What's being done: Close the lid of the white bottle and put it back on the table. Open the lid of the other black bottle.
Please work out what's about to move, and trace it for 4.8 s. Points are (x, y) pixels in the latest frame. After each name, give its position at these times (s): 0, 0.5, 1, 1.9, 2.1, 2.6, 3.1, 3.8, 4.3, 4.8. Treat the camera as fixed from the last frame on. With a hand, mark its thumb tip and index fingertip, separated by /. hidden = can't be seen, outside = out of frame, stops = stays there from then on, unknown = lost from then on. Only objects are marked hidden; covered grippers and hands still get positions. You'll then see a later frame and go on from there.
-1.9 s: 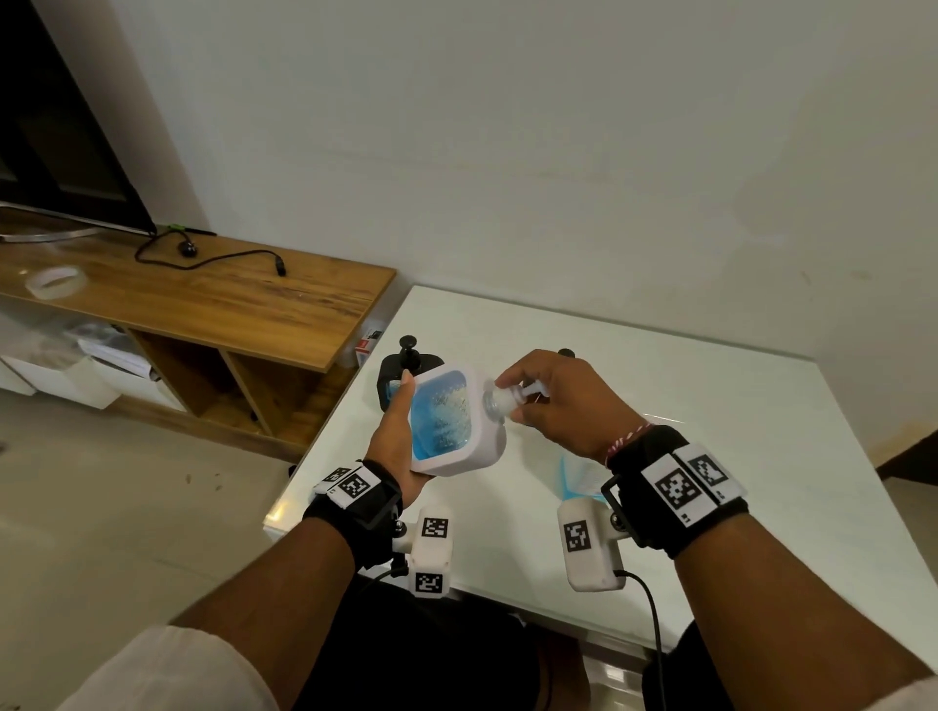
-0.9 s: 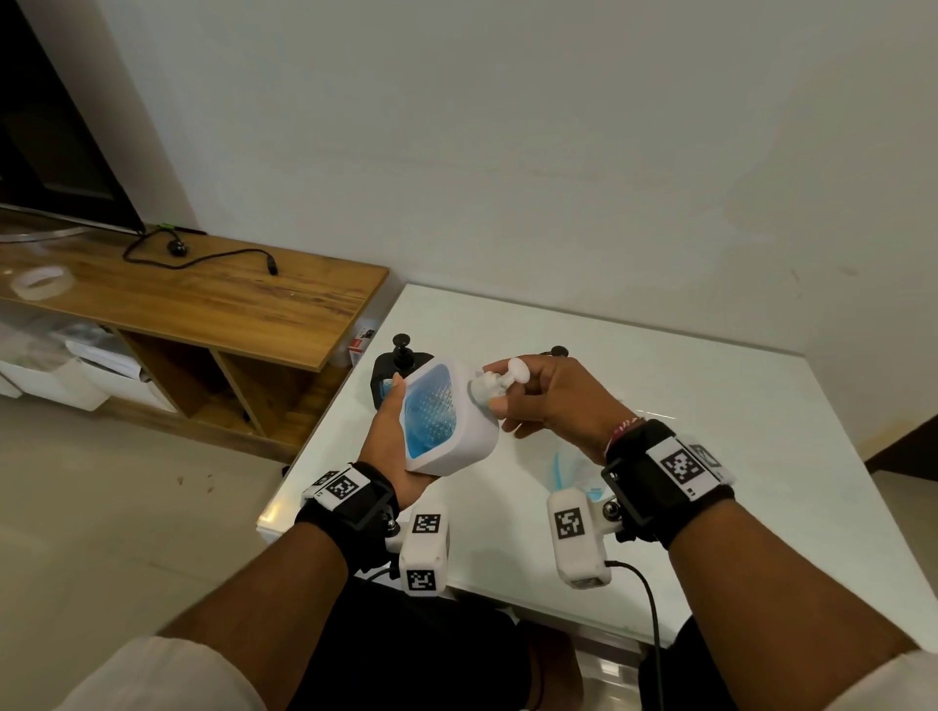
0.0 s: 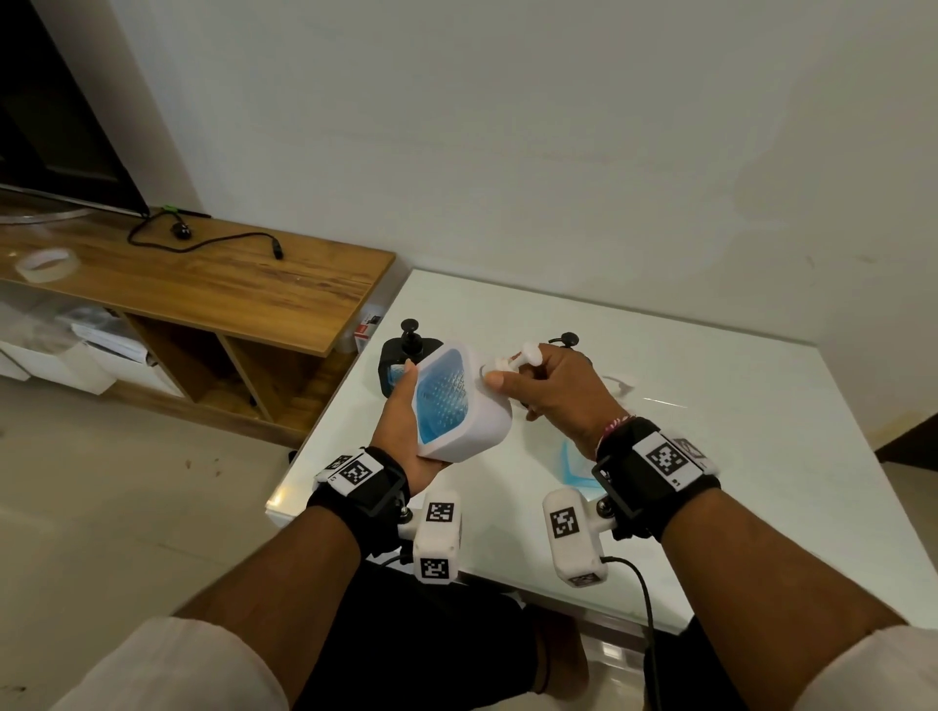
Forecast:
white square soap bottle: (460, 402) (469, 407) (481, 419) (483, 415) (480, 414) (500, 398) (481, 396) stops
white pump lid: (514, 362) (527, 369) (545, 377) (555, 369) (550, 366) (513, 357) (488, 361) stops
black square soap bottle: hidden (559, 380) (559, 380) (559, 380) (559, 380) (559, 380) (559, 380) (559, 380) (495, 330) (498, 274)
left hand: (420, 367)/(458, 379) (433, 371)/(469, 385) (440, 379)/(474, 393) (457, 370)/(465, 393) (456, 367)/(465, 395) (453, 379)/(450, 400) (447, 383)/(445, 396) (442, 378)/(444, 387) stops
right hand: (491, 373)/(497, 366) (501, 376)/(506, 363) (501, 364)/(524, 398) (510, 369)/(528, 388) (510, 366)/(526, 387) (509, 366)/(521, 355) (485, 374)/(493, 356) (547, 345)/(558, 329) (547, 361)/(554, 353) (570, 298)/(570, 289)

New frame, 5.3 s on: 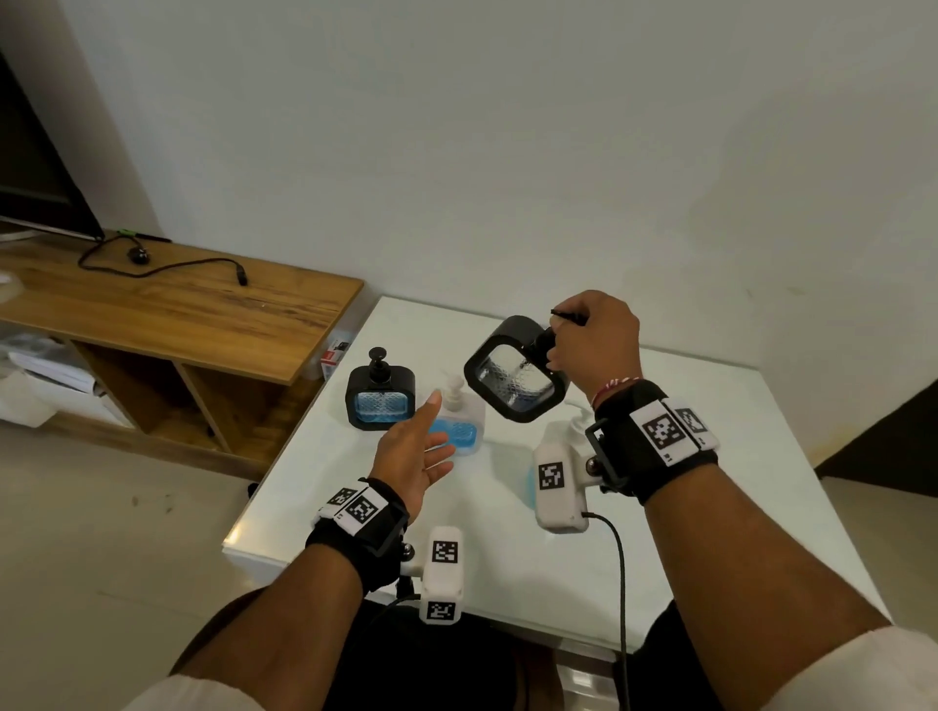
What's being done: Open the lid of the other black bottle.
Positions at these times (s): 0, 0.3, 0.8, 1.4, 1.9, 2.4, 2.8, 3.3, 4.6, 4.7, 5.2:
black square soap bottle: (516, 369) (484, 423) (473, 435) (472, 434) (474, 426) (470, 426) (468, 423) (469, 424) (430, 405) (408, 395) (377, 371)
black pump lid with tube: (557, 330) (537, 368) (524, 391) (525, 402) (523, 399) (520, 396) (521, 392) (521, 393) (565, 357) (565, 358) (452, 488)
left hand: (440, 394)/(438, 415) (443, 404)/(459, 407) (458, 424)/(461, 410) (439, 409)/(445, 407) (435, 404)/(453, 408) (430, 402)/(449, 408) (427, 399)/(448, 406) (428, 400)/(449, 409) (390, 379)/(409, 391) (370, 368)/(391, 381) (340, 353)/(372, 361)
right hand: (560, 323)/(550, 316) (542, 348)/(544, 349) (500, 366)/(521, 387) (497, 384)/(510, 407) (496, 381)/(511, 388) (497, 374)/(514, 378) (495, 375)/(515, 366) (498, 378)/(519, 369) (564, 346)/(590, 330) (557, 346)/(590, 329) (436, 476)/(454, 473)

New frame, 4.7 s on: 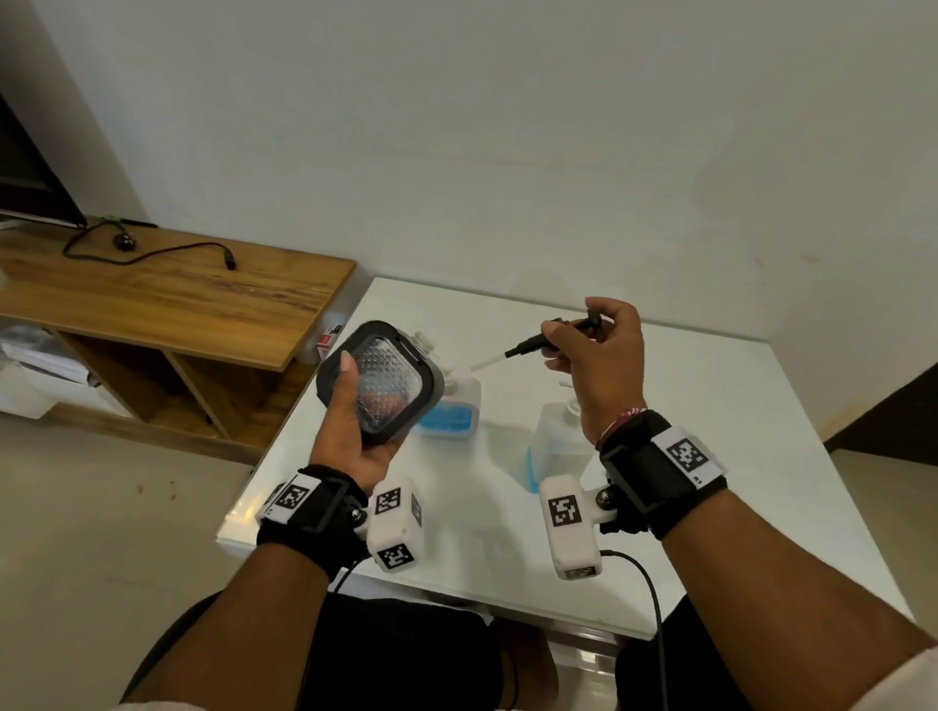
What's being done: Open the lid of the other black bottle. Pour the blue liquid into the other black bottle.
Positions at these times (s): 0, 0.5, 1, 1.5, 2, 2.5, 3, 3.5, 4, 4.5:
black square soap bottle: (380, 383) (353, 361) (358, 363) (365, 366) (437, 405) (436, 409) (449, 452) (447, 463) (452, 460) (455, 457)
black pump lid with tube: (551, 337) (442, 474) (448, 486) (436, 483) (436, 483) (436, 483) hidden hidden hidden hidden
clear pump bottle of blue liquid: (560, 443) (560, 443) (560, 443) (560, 443) (560, 443) (557, 455) (528, 505) (519, 503) stops
left hand: (350, 353)/(375, 366) (318, 339)/(353, 346) (326, 343)/(356, 349) (332, 344)/(363, 352) (410, 376)/(432, 383) (409, 380)/(431, 390) (430, 417)/(447, 430) (419, 417)/(442, 439) (421, 417)/(447, 438) (426, 414)/(450, 436)
right hand: (547, 325)/(582, 305) (427, 461)/(447, 458) (432, 477)/(457, 475) (458, 418)/(468, 417) (583, 332)/(584, 347) (554, 411)/(558, 411) (515, 457)/(528, 444) (522, 382)/(515, 419) (538, 425)/(528, 426) (521, 405)/(522, 436)

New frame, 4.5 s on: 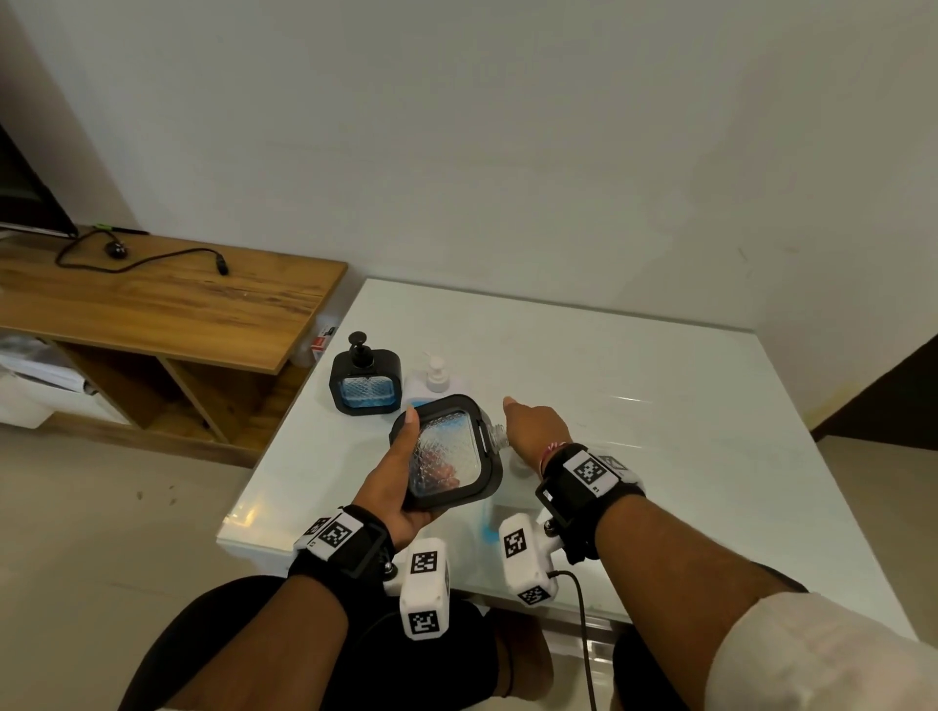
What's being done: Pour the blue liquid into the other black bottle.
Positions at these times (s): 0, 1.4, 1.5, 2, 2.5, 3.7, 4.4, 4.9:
right hand: (510, 399)/(513, 430) (497, 392)/(503, 422) (498, 386)/(502, 416) stops

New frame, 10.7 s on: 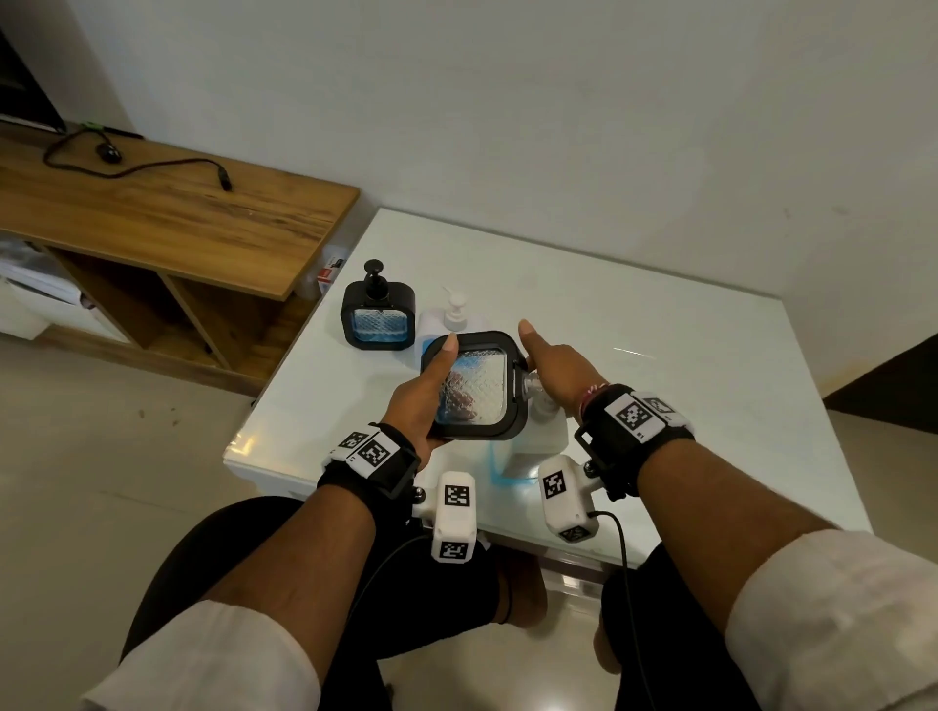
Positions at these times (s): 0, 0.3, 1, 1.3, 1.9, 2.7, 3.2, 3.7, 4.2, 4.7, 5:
right hand: (522, 321)/(519, 381) (524, 322)/(520, 374) (516, 322)/(519, 383) (521, 312)/(521, 366) (516, 320)/(517, 376) (560, 319)/(537, 342) (553, 307)/(544, 340) (535, 312)/(531, 360) (532, 316)/(529, 367) (536, 310)/(526, 356) (535, 314)/(523, 364)

